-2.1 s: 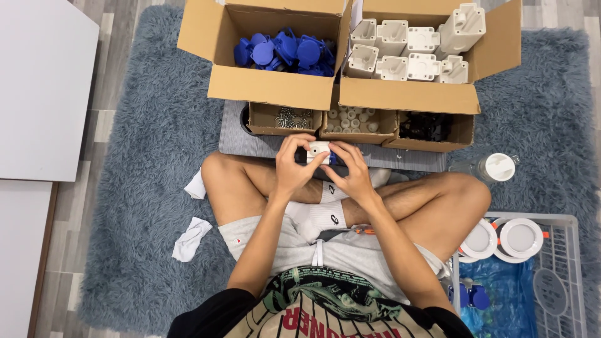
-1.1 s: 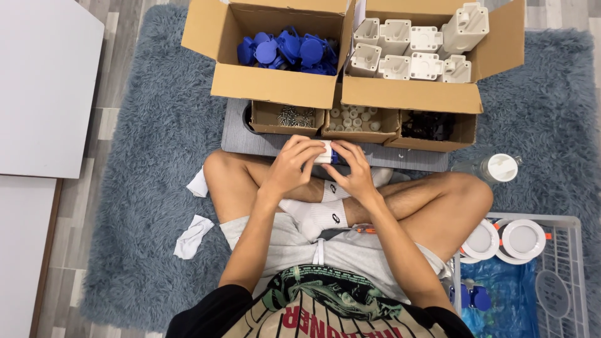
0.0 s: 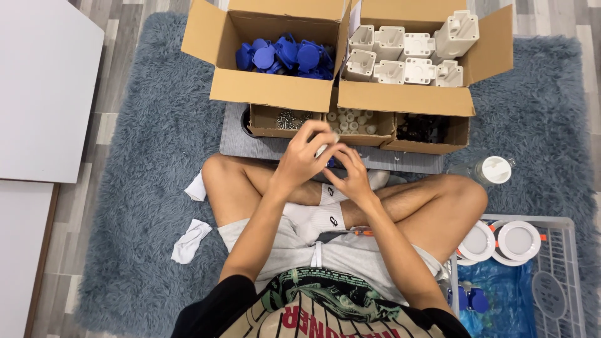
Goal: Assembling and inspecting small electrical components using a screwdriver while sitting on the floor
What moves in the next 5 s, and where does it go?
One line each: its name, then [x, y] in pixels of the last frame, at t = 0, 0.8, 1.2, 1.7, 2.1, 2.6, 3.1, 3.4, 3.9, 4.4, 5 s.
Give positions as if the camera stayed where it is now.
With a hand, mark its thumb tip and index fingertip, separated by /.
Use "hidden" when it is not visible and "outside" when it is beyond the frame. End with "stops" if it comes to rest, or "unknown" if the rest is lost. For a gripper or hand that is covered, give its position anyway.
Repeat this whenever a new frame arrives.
orange-handled screwdriver: [363, 232] [370, 230] [374, 214] [402, 180] [399, 174] [399, 174] [392, 175] stops
left hand: [339, 143]/[335, 142] [361, 233]/[370, 221] [359, 225]/[369, 211] [321, 163]/[334, 150] [332, 161]/[333, 140] [331, 161]/[332, 143] [330, 163]/[331, 145] stops
right hand: [322, 167]/[330, 150] [325, 171]/[334, 147] [374, 212]/[371, 195] [427, 183]/[425, 179] [428, 176]/[425, 173] [428, 175]/[426, 172] [417, 172]/[410, 172] [406, 180]/[410, 170] [406, 174]/[404, 168] [407, 168]/[404, 165] [407, 169]/[404, 168]

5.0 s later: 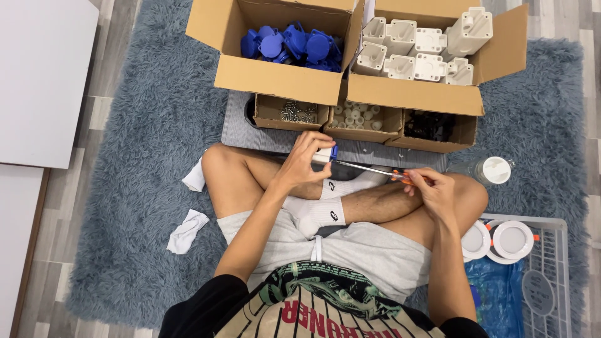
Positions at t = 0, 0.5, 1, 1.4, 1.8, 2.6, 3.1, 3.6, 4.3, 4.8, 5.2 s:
orange-handled screwdriver: [395, 176] [398, 173] [399, 173] [398, 173] [400, 172] [404, 173] [406, 173] [408, 168] [400, 170] [396, 172] [395, 173]
left hand: [329, 164]/[334, 145] [330, 163]/[334, 145] [331, 163]/[335, 145] [331, 162]/[335, 144] [331, 161]/[335, 143] [336, 158]/[341, 144] [307, 127]/[308, 126] [325, 151]/[324, 138] [328, 166]/[335, 147] [335, 170]/[334, 155] [333, 160]/[332, 156]
right hand: [410, 171]/[406, 170] [407, 183]/[412, 171] [411, 177]/[409, 171] [412, 173]/[407, 169] [411, 180]/[413, 172] [421, 175]/[418, 169] [426, 176]/[420, 170] [427, 177]/[425, 165] [427, 172]/[421, 165] [422, 173]/[416, 168] [419, 172]/[412, 169]

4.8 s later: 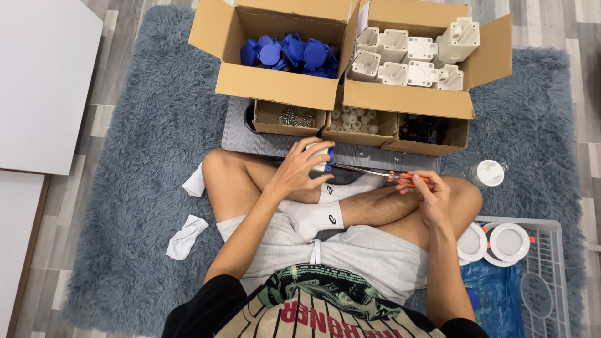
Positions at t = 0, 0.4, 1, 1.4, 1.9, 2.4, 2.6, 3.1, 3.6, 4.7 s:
left hand: [333, 174]/[331, 159] [330, 163]/[330, 160] [329, 162]/[331, 156] [331, 162]/[332, 154] [330, 158]/[332, 152] [330, 156]/[332, 152] [330, 155]/[332, 151] [330, 156]/[333, 151] [331, 156]/[332, 152] [328, 164]/[332, 151]
right hand: [417, 176]/[411, 172] [414, 175]/[407, 172] [402, 183]/[400, 174] [395, 188]/[399, 175] [399, 184]/[404, 174] [400, 186]/[405, 174] [410, 172]/[399, 174] [411, 170]/[398, 174] [406, 177]/[399, 173] [408, 171]/[398, 174]

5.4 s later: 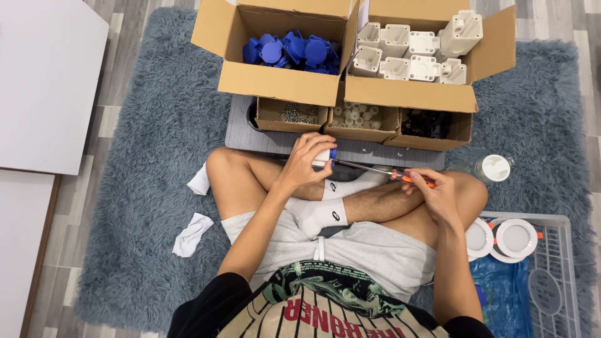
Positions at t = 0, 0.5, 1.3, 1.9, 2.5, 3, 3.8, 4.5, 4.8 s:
left hand: [331, 162]/[336, 146] [331, 162]/[336, 146] [335, 156]/[340, 148] [315, 138]/[317, 137] [315, 142]/[314, 136] [330, 158]/[330, 132] [334, 157]/[332, 149] [330, 154]/[331, 149] [328, 155]/[331, 150]

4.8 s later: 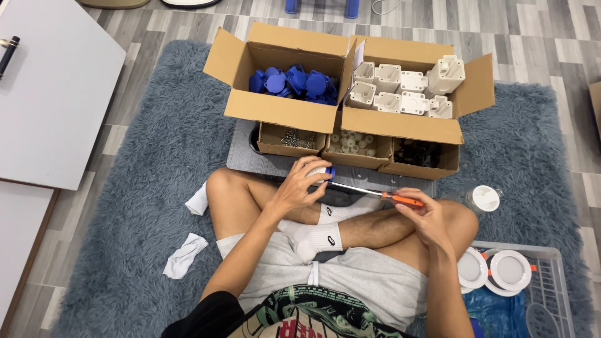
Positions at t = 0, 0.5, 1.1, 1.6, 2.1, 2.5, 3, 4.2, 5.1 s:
orange-handled screwdriver: [385, 195] [385, 194] [384, 195] [393, 200] [395, 202] [396, 200] [392, 195] [388, 196] [386, 200]
left hand: [327, 182]/[330, 177] [322, 184]/[328, 178] [322, 184]/[329, 178] [330, 181]/[331, 173] [319, 168]/[322, 165] [302, 146]/[299, 146] [327, 184]/[329, 162] [330, 184]/[332, 179] [329, 184]/[334, 181]
right hand: [394, 207]/[398, 194] [396, 202]/[399, 191] [393, 199]/[391, 191] [408, 199]/[403, 197] [412, 201]/[405, 198] [413, 201]/[407, 196] [410, 205]/[407, 193] [412, 200]/[407, 193] [403, 196]/[397, 194]

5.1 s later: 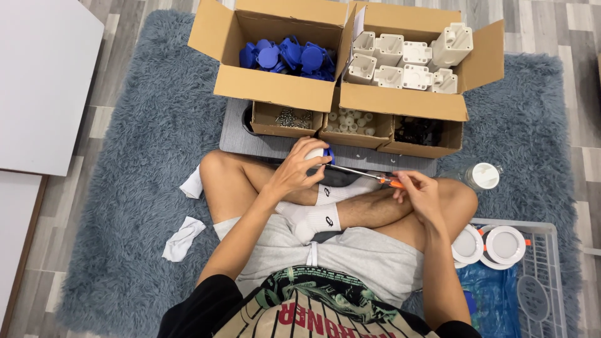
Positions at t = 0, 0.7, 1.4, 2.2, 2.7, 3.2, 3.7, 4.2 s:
blue socket cover: [329, 156] [326, 156] [329, 148] [328, 156] [325, 155] [323, 158] [315, 152] [325, 190]
orange-handled screwdriver: [383, 179] [381, 176] [393, 184] [355, 233] [357, 236] [367, 232] stops
left hand: [325, 165]/[329, 161] [320, 166]/[326, 161] [330, 164]/[335, 161] [276, 114]/[275, 114] [321, 174]/[335, 154] [318, 171]/[325, 159] [316, 168]/[324, 147] [332, 203]/[329, 184]
right hand: [401, 174]/[394, 172] [394, 179]/[395, 171] [409, 188]/[408, 182] [362, 240]/[356, 233] [366, 242]/[360, 239] [382, 234]/[376, 229] [357, 214]/[354, 210] [346, 186]/[341, 175]

